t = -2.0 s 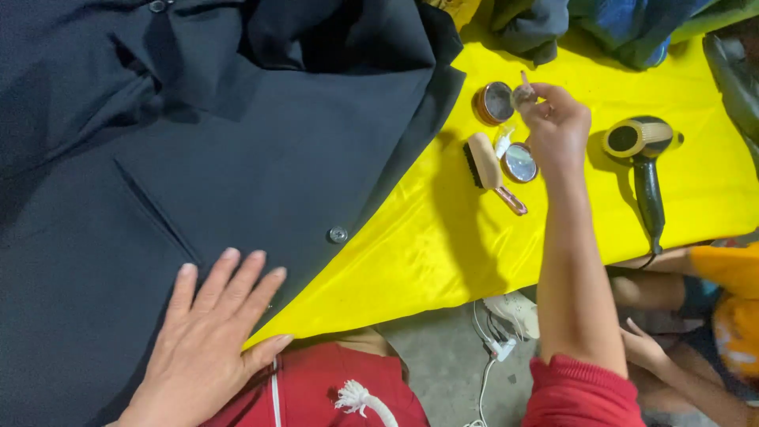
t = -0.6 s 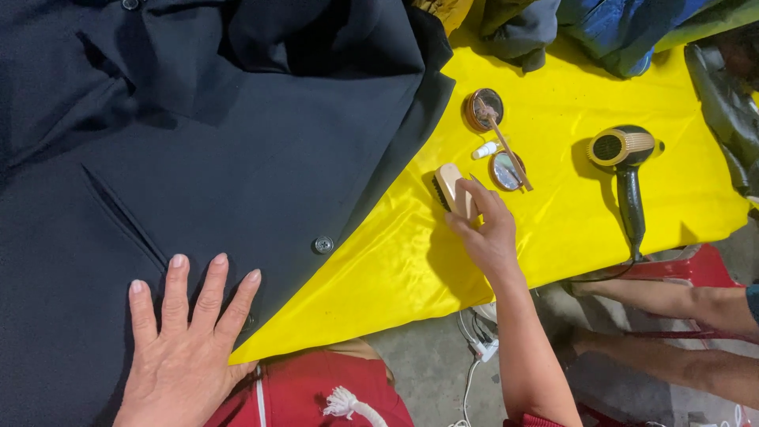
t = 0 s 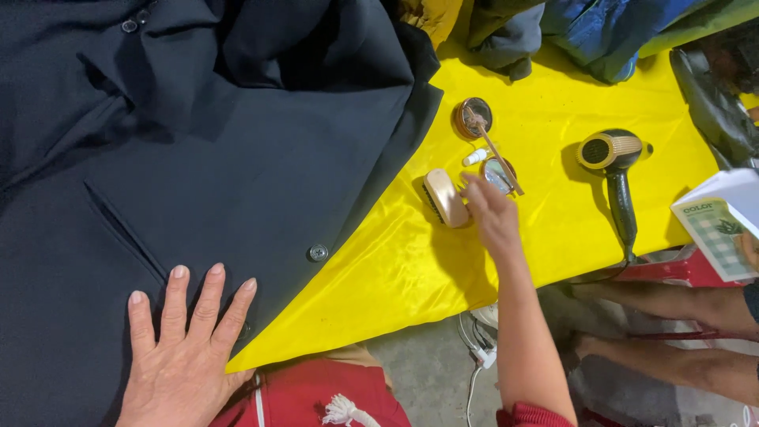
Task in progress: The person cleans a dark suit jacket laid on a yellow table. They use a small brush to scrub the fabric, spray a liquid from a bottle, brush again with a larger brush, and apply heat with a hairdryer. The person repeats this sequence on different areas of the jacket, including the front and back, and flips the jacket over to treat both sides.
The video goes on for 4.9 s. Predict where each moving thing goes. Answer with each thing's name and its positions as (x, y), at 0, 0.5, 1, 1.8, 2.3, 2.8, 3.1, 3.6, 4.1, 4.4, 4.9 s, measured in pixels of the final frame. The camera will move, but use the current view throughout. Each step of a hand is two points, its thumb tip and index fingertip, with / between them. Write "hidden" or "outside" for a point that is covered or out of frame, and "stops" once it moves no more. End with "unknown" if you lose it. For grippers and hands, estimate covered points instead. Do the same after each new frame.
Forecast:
wooden block brush with black bristles: (445, 198) (445, 198) (445, 198) (445, 198) (445, 198) (445, 198) (445, 198) (445, 198) (445, 198) (445, 198) (429, 190)
small spray bottle with white top: (476, 157) (471, 145) (329, 107) (181, 143) (142, 128) (294, 147) (249, 121) (290, 134) (471, 148) (460, 165) (460, 165)
left hand: (249, 381)/(250, 285) (242, 375)/(246, 282) (271, 359)/(247, 282) (254, 364)/(247, 283) (254, 364)/(237, 288) (256, 364)/(241, 291) (257, 364)/(243, 291) (235, 338)/(223, 263) (296, 288)/(297, 237) (266, 268)/(250, 204) (212, 382)/(248, 330)
right hand: (468, 184)/(462, 174) (479, 148)/(473, 135) (333, 150)/(334, 77) (176, 139)/(145, 107) (143, 151)/(107, 121) (281, 166)/(261, 134) (241, 134)/(217, 104) (286, 155)/(271, 94) (458, 157)/(466, 141) (460, 178)/(471, 152) (417, 204)/(420, 176)

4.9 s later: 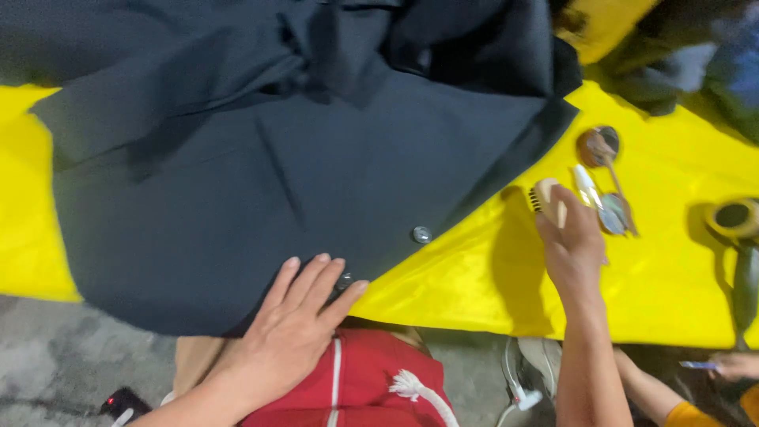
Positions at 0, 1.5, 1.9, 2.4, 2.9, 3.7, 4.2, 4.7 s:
wooden block brush with black bristles: (549, 205) (317, 101) (398, 182) (379, 189) (387, 93) (328, 225) (410, 165) (315, 162)
left hand: (317, 319)/(359, 284) (313, 313)/(354, 289) (305, 311)/(321, 292) (290, 316)/(314, 302) (291, 318)/(312, 302) (207, 333)/(233, 317) (181, 344)/(201, 343) (182, 347)/(198, 348)
right hand: (536, 215)/(546, 188) (317, 129)/(298, 97) (385, 215)/(380, 189) (387, 197)/(376, 176) (378, 108)/(374, 84) (337, 244)/(320, 220) (400, 193)/(402, 182) (326, 171)/(316, 148)

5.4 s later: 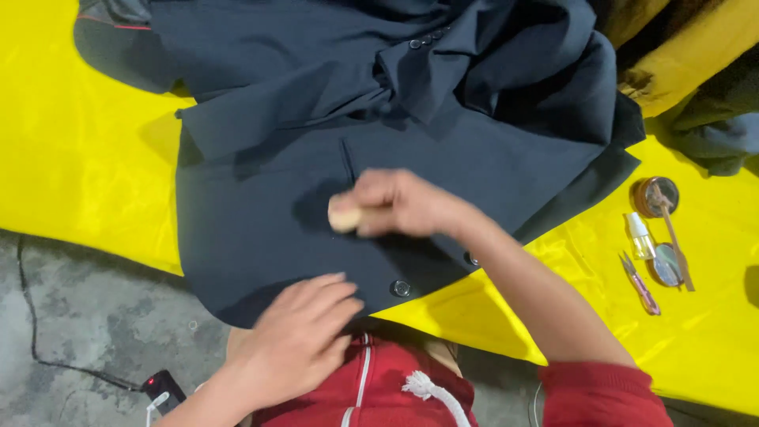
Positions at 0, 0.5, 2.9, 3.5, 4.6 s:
wooden block brush with black bristles: (349, 213) (358, 151) (595, 253) stops
black and gold hair dryer: outside outside outside (578, 184) (672, 242)
left hand: (342, 337)/(355, 305) (373, 324)/(392, 270) (387, 189)/(379, 145) (371, 183)/(365, 134) (420, 235)/(431, 177)
right hand: (357, 227)/(334, 203) (358, 173)/(346, 144) (737, 329)/(749, 290) (562, 294)/(571, 241) (646, 342)/(659, 256)

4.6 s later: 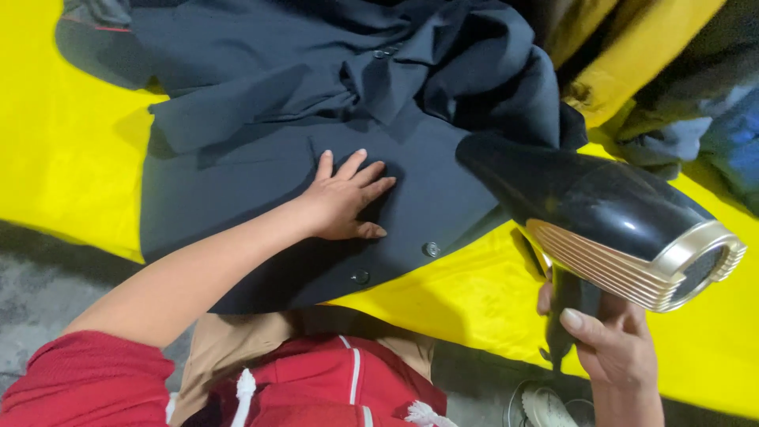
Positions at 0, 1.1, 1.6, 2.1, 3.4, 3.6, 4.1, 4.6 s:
black and gold hair dryer: (599, 231) (750, 263) hidden hidden (726, 267) stops
left hand: (382, 231)/(394, 177) (331, 244)/(329, 192) (218, 211)/(189, 174) (186, 209)/(161, 167) (165, 91)/(160, 31) (348, 171)/(363, 137) (345, 161)/(338, 114) (340, 195)/(348, 133)
right hand: (571, 316)/(586, 242) (715, 293)/(756, 278) (473, 243)/(484, 208) (274, 240)/(267, 190) (435, 254)/(425, 224) (425, 190)/(420, 151) (334, 213)/(337, 170) (392, 280)/(382, 242)

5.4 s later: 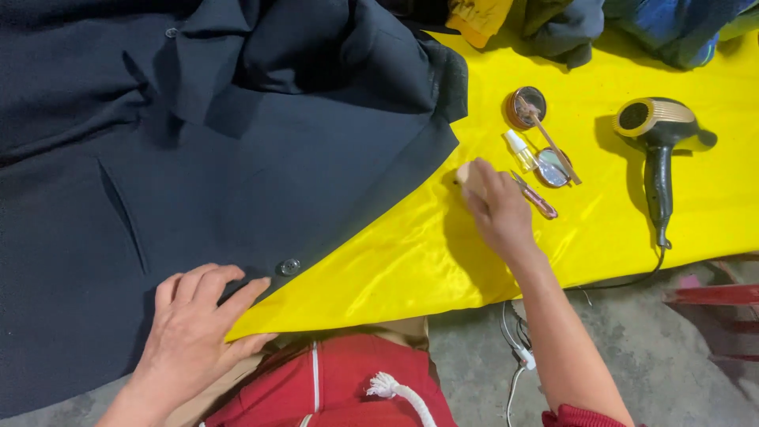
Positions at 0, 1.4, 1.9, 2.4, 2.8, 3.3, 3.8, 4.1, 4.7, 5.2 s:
small long-handled wooden brush: (551, 142) (425, 212) (412, 199) (416, 175) (362, 173) (348, 144) (284, 145) (278, 152) (351, 145) (326, 141)
left hand: (265, 333)/(261, 284) (290, 337)/(300, 272) (286, 332)/(296, 270) (291, 332)/(299, 273) (287, 333)/(297, 275) stops
right hand: (465, 193)/(473, 165) (386, 187)/(376, 183) (359, 181)/(352, 178) (386, 149)/(369, 138) (331, 155)/(317, 146) (307, 119)/(297, 123) (245, 139)/(222, 139) (238, 131)/(221, 134) (317, 114)/(304, 115) (292, 126)/(277, 128)

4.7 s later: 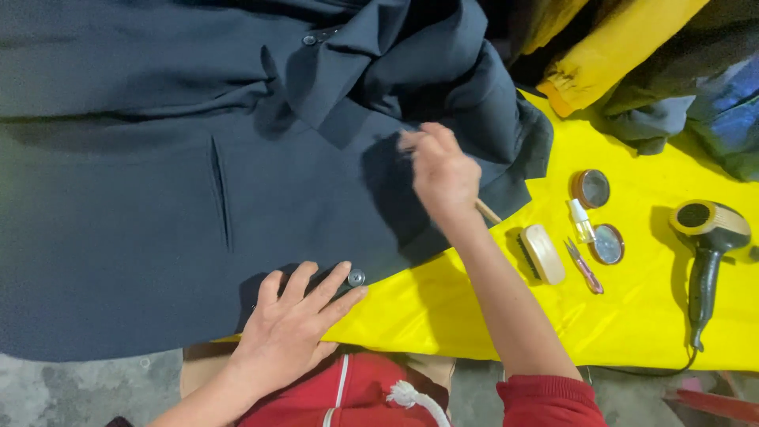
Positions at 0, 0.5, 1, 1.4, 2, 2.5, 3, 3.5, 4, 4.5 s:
small long-handled wooden brush: (454, 185) (428, 172) (488, 215) (513, 255) (644, 220) (622, 228) stops
small spray bottle with white top: (581, 221) (581, 221) (581, 221) (581, 221) (581, 221) (581, 221) (573, 219) (490, 224) (476, 156) (452, 68)
left hand: (335, 340)/(359, 288) (332, 343)/(362, 290) (336, 340)/(361, 286) (333, 338)/(363, 287) (336, 337)/(360, 287) (334, 340)/(365, 286) (332, 343)/(367, 289) (343, 346)/(367, 266) (351, 344)/(372, 272) (341, 348)/(371, 272)
right hand: (422, 146)/(407, 143) (390, 149)/(376, 147) (445, 180)/(435, 174) (460, 229)/(445, 221) (610, 191)/(613, 179) (607, 242)/(603, 243) (568, 228)/(578, 237) (485, 255)/(490, 187) (464, 167)/(466, 136) (431, 83)/(445, 30)

